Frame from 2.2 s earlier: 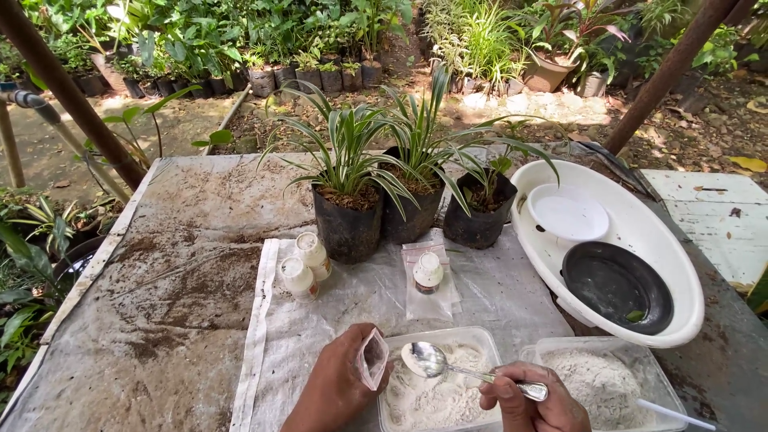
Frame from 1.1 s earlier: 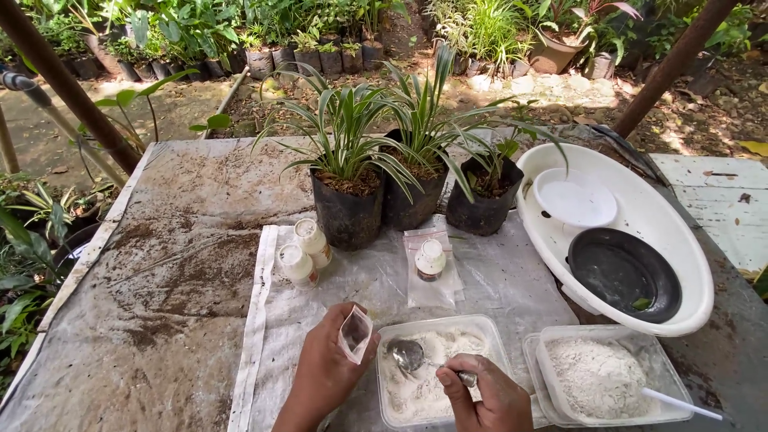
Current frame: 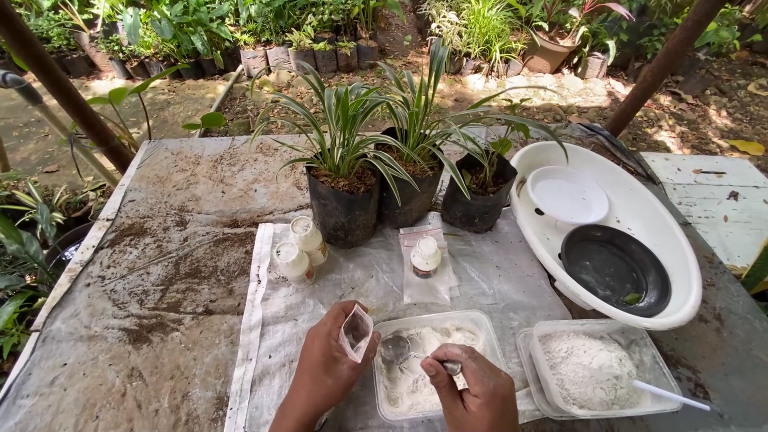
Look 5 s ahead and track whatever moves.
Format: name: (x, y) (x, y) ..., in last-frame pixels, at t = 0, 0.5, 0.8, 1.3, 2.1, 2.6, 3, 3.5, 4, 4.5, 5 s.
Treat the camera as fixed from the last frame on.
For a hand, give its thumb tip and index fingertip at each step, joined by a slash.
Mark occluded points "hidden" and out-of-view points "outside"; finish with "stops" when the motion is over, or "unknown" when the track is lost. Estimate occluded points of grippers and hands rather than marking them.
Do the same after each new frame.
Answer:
metal spoon: (418, 355) (428, 366) (431, 352) (453, 365) (463, 372) (469, 370) (451, 353) (410, 364) (448, 368) (445, 365) (456, 362)
small open clear plastic pouch: (356, 332) (358, 335) (358, 335) (360, 336) (369, 344) stops
left hand: (381, 334)/(370, 320) (383, 338)/(372, 324) (382, 338)/(373, 323) (383, 339)/(372, 322) (390, 355)/(384, 330) (390, 353)/(383, 333) (392, 355)/(383, 333) (396, 360)/(382, 323) (394, 353)/(382, 325) (392, 353)/(381, 334) (389, 352)/(378, 335)
right hand: (427, 362)/(432, 362) (437, 372)/(440, 367) (443, 357)/(447, 357) (469, 379)/(469, 370) (485, 383)/(484, 377) (493, 370)/(488, 376) (488, 357)/(483, 359) (412, 379)/(414, 368) (465, 380)/(469, 371) (460, 377)/(461, 371) (475, 364)/(473, 367)

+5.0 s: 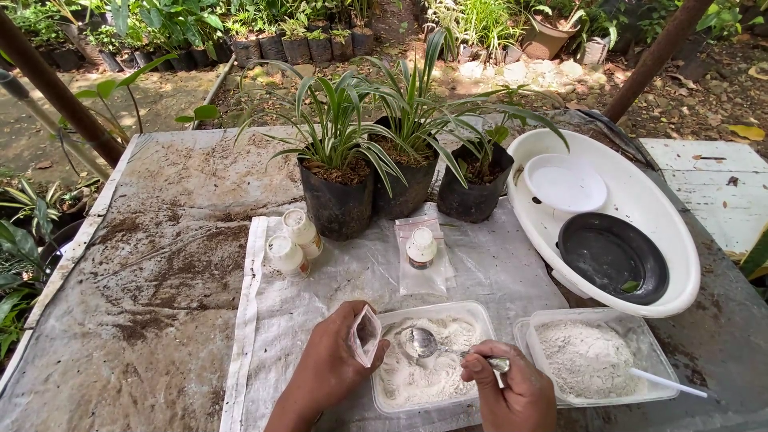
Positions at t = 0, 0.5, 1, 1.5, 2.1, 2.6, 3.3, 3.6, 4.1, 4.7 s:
metal spoon: (452, 353) (435, 343) (405, 358) (446, 352) stops
small open clear plastic pouch: (366, 335) (366, 337) (369, 339) (351, 324) (359, 321) (361, 326) (365, 332) stops
left hand: (385, 344)/(374, 327) (387, 352)/(380, 317) (390, 352)/(380, 318) (376, 324)/(362, 304) (381, 334)/(368, 314) (386, 330)/(369, 325) (388, 335)/(377, 324) stops
right hand: (472, 355)/(469, 358) (459, 355)/(458, 351) (411, 376)/(411, 368) (468, 361)/(468, 356) (465, 357)/(463, 355) (454, 357)/(455, 357) (452, 359)/(454, 354) (456, 357)/(459, 353) (461, 356)/(462, 348) (455, 364)/(457, 359)

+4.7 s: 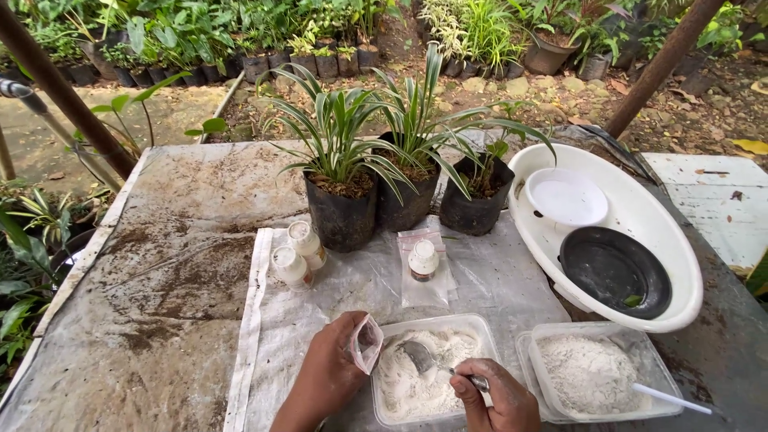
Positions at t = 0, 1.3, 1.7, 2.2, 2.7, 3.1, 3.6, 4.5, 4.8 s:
metal spoon: (444, 368) (385, 355) (454, 357) (432, 358) (420, 364) (419, 370) (422, 382) (438, 351) (445, 349)
small open clear plastic pouch: (366, 343) (367, 344) (345, 329) (361, 337) stops
left hand: (389, 346)/(381, 334) (391, 364)/(371, 316) (369, 335)/(357, 316) (383, 347)/(373, 336) stops
right hand: (455, 377)/(458, 372) (389, 386)/(393, 371) (479, 366)/(482, 359) (444, 365)/(449, 361) (429, 371)/(436, 366) (426, 376)/(432, 371) (430, 384)/(435, 381) (451, 352)/(455, 352) (460, 349)/(463, 351)

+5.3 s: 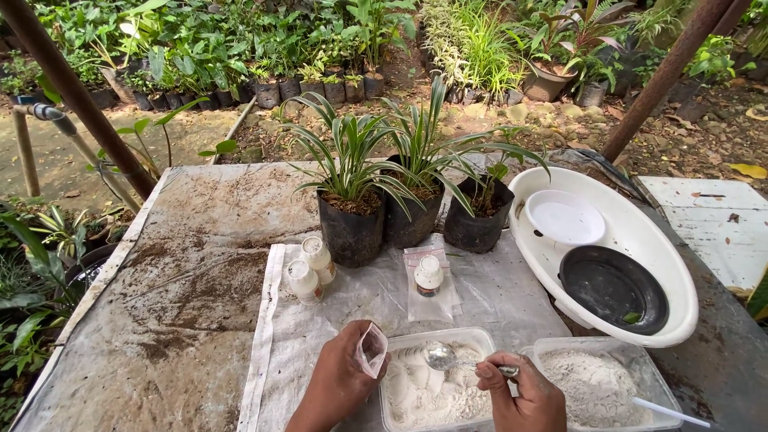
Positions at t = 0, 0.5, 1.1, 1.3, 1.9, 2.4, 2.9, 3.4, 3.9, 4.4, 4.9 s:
metal spoon: (466, 364) (468, 373) (457, 383) (459, 382) (455, 384) (455, 384) (466, 378) (442, 363) (388, 374) (392, 373) (393, 365)
left hand: (387, 357)/(378, 352) (387, 358)/(377, 353) (388, 358)/(379, 352) (387, 358)/(378, 352) (390, 359)/(381, 349) (392, 360)/(386, 350) (394, 363)/(387, 348) (393, 371)/(385, 339) (402, 371)/(386, 351) (401, 362)/(384, 350) (392, 368)/(388, 350)
right hand: (483, 363)/(486, 365) (489, 373)/(488, 373) (474, 382)/(473, 385) (476, 382)/(473, 381) (473, 389)/(473, 385) (470, 390)/(469, 387) (487, 379)/(486, 378) (470, 366)/(470, 369) (394, 391)/(398, 380) (402, 396)/(401, 382) (410, 386)/(406, 376)

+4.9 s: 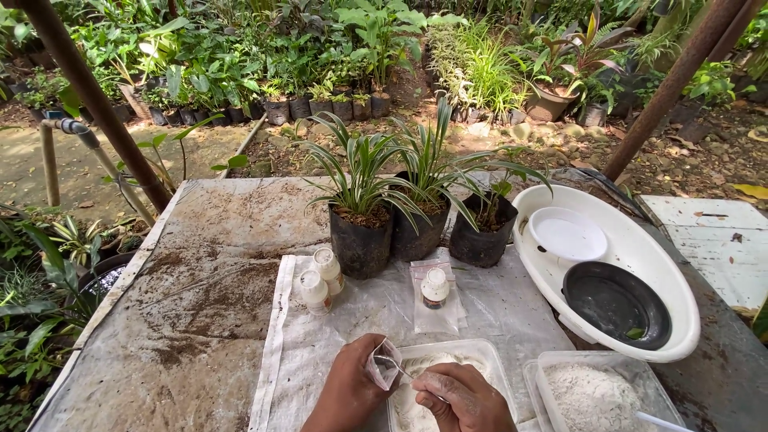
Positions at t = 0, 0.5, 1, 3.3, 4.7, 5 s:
metal spoon: (402, 372) (473, 379) (487, 376) (469, 375) (503, 355) (505, 385)
right hand: (419, 392)/(414, 383) (511, 403)/(500, 390) (525, 403)/(517, 387) (496, 420)/(481, 395) (545, 384)/(530, 372) (504, 423)/(503, 377)

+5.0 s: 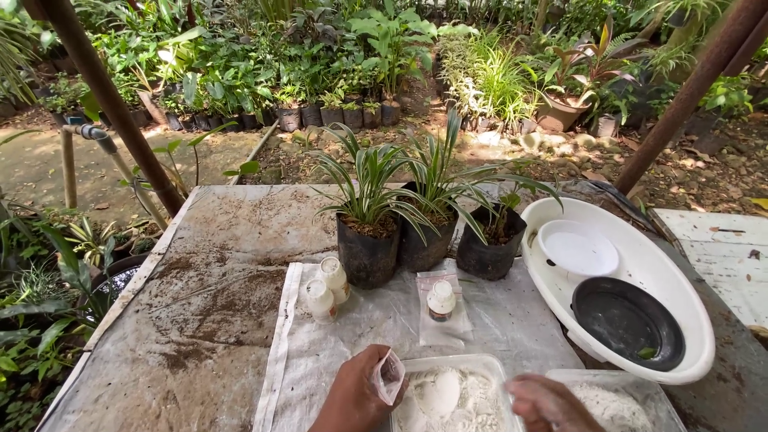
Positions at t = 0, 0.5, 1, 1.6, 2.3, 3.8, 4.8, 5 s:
metal spoon: (509, 402) (467, 389) (503, 380) (478, 363) (490, 400) (464, 400) (470, 396) (460, 397)
left hand: (408, 385)/(400, 373) (410, 385)/(401, 368) (409, 381)/(399, 365) (409, 385)/(400, 371) (409, 385)/(398, 369) (405, 386)/(395, 370) (402, 385)/(395, 363) (397, 379)/(387, 363)
right hand: outside/(508, 394) (501, 408)/(488, 398) (532, 417)/(527, 403) (504, 366)/(494, 371) (524, 387)/(523, 393) (476, 402)/(474, 404) (486, 407)/(484, 403) (476, 401)/(473, 400)

